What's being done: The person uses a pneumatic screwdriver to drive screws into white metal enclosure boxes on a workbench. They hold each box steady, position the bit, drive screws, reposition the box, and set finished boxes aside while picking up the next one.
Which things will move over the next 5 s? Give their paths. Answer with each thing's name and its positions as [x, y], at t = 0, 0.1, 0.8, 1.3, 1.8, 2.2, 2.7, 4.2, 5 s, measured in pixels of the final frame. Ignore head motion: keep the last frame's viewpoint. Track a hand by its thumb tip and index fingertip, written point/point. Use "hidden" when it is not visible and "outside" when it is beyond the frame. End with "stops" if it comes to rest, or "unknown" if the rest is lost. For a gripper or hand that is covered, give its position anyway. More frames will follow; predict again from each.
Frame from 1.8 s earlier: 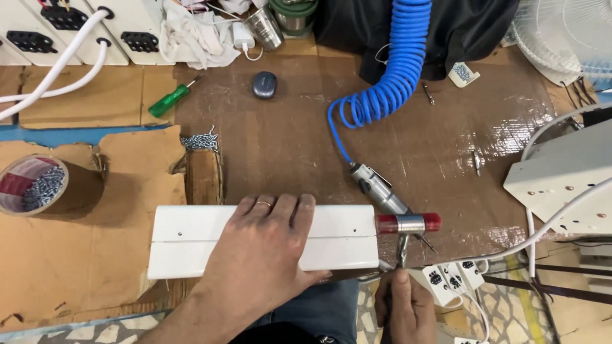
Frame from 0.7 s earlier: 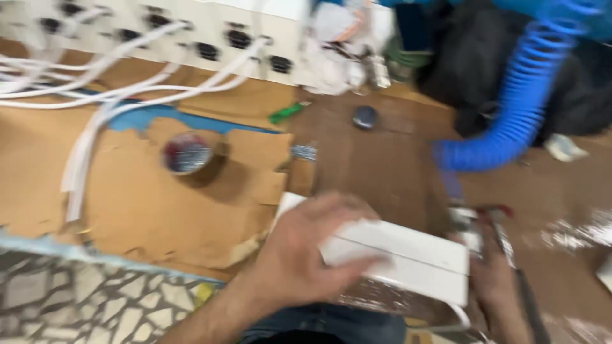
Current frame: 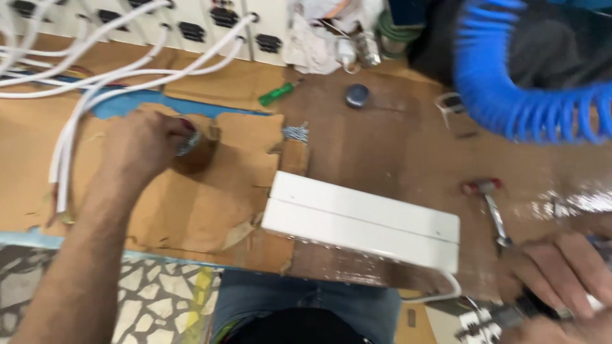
white metal enclosure box: [361, 225] [361, 225] [361, 225] [361, 225] [361, 225] [361, 225] [361, 225] [339, 224] [336, 224]
silver pneumatic screwdriver with blue coiled hose: [574, 298] [592, 282] outside outside outside outside outside [556, 207] [563, 207]
small silver screw: hidden hidden hidden [426, 268] [435, 263] [436, 263] [452, 254] hidden hidden
left hand: [177, 140]/[186, 133] [178, 140]/[183, 133] [252, 161]/[260, 151] [412, 272]/[423, 264] [421, 272]/[429, 265] [425, 270]/[430, 260] [448, 257]/[457, 218] [435, 279]/[416, 234] [415, 243]/[420, 234]
right hand: [606, 270]/[611, 268] outside outside outside outside outside outside/[588, 166] [489, 213]/[476, 175] [491, 216]/[488, 187]

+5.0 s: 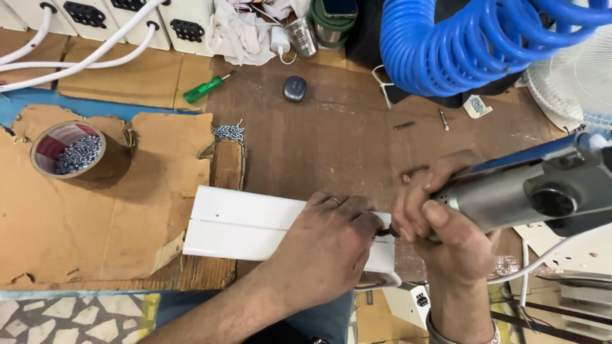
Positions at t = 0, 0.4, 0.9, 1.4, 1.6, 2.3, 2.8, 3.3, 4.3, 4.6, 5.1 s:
white metal enclosure box: [287, 230] [288, 230] [288, 228] [289, 229] [289, 230] [298, 228] [310, 235] stops
silver pneumatic screwdriver with blue coiled hose: [497, 199] [493, 206] [494, 204] [487, 201] [491, 204] [497, 217] [480, 224] [479, 212] [371, 201] [359, 194] [354, 189]
left hand: [367, 242]/[371, 232] [373, 249]/[368, 233] [378, 253]/[367, 233] [376, 249]/[367, 234] [369, 245]/[366, 234] [389, 276]/[374, 233] [276, 130]/[282, 120] [105, 151]/[107, 152] [195, 234]/[216, 232] [200, 235]/[223, 239] [208, 236]/[225, 233]
right hand: [435, 215]/[431, 183] [430, 221]/[429, 187] [431, 216]/[424, 186] [425, 214]/[420, 184] [426, 218]/[425, 193] [441, 227]/[438, 197] [491, 209]/[484, 194] [504, 195]/[498, 206] [431, 173]/[382, 146] [402, 167]/[361, 154] [390, 170]/[356, 142]

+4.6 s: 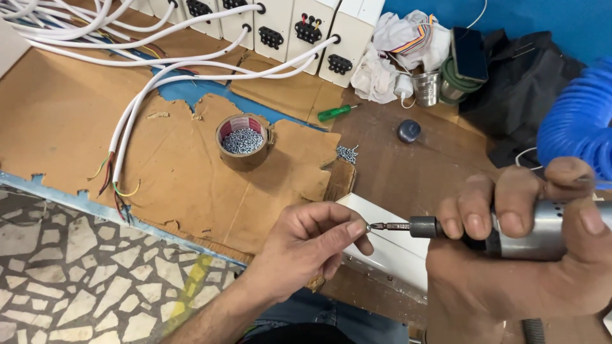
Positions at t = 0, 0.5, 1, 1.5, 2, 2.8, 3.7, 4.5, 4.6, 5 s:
white metal enclosure box: [417, 258] [417, 258] [417, 258] [412, 252] [410, 250] [408, 249] stops
silver pneumatic screwdriver with blue coiled hose: [531, 229] [527, 223] [493, 182] [475, 174] [466, 170] [458, 171] [457, 185] stops
small silver screw: [368, 226] [371, 223] [361, 210] [354, 206] [350, 207] [349, 213] hidden hidden hidden hidden
left hand: [354, 224]/[364, 233] [362, 227]/[369, 229] [378, 250]/[364, 185] [386, 231]/[362, 196] [379, 226]/[358, 204] [366, 222]/[355, 211] stops
right hand: [587, 216]/[547, 196] [575, 216]/[541, 185] [473, 169]/[467, 150] [436, 170]/[435, 149] [428, 168]/[425, 147] [416, 181]/[418, 159] [417, 186]/[420, 163] [412, 189]/[420, 174] stops

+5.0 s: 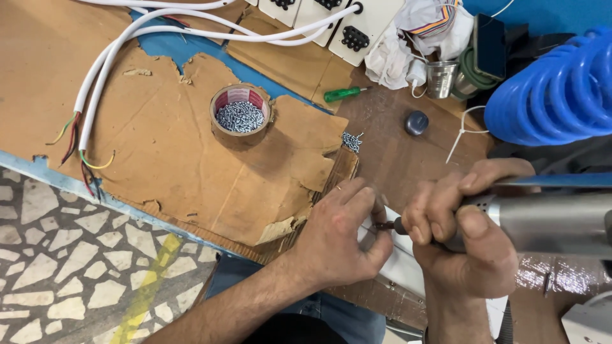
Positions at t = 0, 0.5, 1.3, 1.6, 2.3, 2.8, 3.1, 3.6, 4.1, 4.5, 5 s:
white metal enclosure box: [415, 260] [421, 265] [422, 267] [419, 266] [436, 278] [441, 278] [374, 286] [391, 294] [416, 274] [412, 277] outside
silver pneumatic screwdriver with blue coiled hose: [526, 224] [521, 219] [520, 216] [502, 214] outside [475, 259] [469, 265] stops
left hand: [383, 231]/[377, 217] [385, 231]/[377, 207] [387, 232]/[381, 205] [386, 230]/[379, 204] [392, 241]/[384, 199] [374, 235]/[372, 198] [304, 228]/[308, 206] [348, 291]/[323, 222] [360, 282]/[364, 208] [347, 270]/[357, 237] outside
right hand: [475, 220]/[471, 194] [466, 215]/[470, 187] [459, 212]/[465, 186] [435, 213]/[448, 181] outside [471, 267]/[495, 259] [468, 286]/[463, 283] outside/[444, 302] [422, 321]/[438, 297] outside outside

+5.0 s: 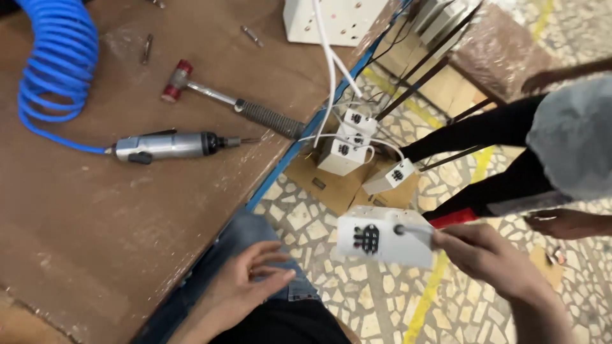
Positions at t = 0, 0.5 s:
white metal enclosure box: [384, 237] [372, 210]
left hand: [288, 270]/[274, 244] [225, 288]/[223, 271]
right hand: [439, 233]/[439, 246] [438, 193]/[432, 203]

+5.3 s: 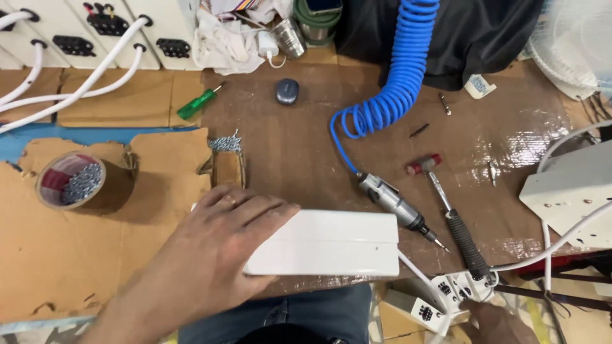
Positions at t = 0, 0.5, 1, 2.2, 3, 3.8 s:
white metal enclosure box: [301, 243] [295, 247] [280, 260] [259, 211] [261, 210] [258, 197]
red-faced mallet: [448, 210] [456, 206] outside [52, 321] [51, 312] hidden
left hand: [277, 279]/[292, 206] [171, 259]/[138, 229] [135, 322]/[153, 290] [122, 289]/[144, 314] [102, 282]/[121, 311] [255, 309]/[249, 226]
right hand: [451, 335]/[458, 320] [456, 219]/[466, 209] [245, 298]/[252, 215] [225, 239]/[227, 156] [225, 237]/[229, 157] unknown

